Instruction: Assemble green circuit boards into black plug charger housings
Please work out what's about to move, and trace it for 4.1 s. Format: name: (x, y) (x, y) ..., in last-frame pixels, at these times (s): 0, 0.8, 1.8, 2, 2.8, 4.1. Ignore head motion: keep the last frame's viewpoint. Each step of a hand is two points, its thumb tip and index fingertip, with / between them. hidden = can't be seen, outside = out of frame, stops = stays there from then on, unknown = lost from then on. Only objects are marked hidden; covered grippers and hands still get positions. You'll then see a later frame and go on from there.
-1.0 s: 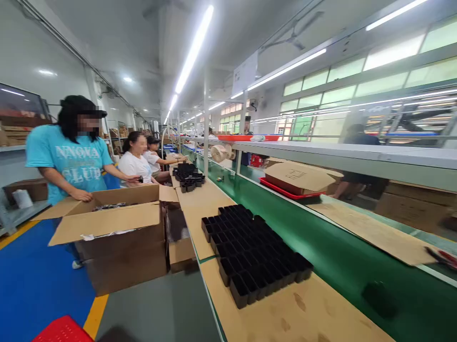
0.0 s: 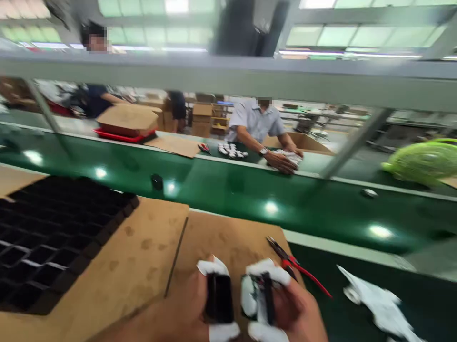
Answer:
green circuit board with black plug cap: (257, 297) (240, 312) (230, 314) stops
black charger housing: (218, 298) (216, 314) (212, 307) stops
left hand: outside/(235, 284) outside/(227, 287) (231, 341)/(226, 287) (231, 338)/(226, 286) (228, 331)/(226, 286) (223, 320)/(225, 288)
right hand: (246, 338)/(262, 281) outside/(238, 289) outside/(225, 283) outside/(225, 284) outside/(229, 290) outside/(225, 283)

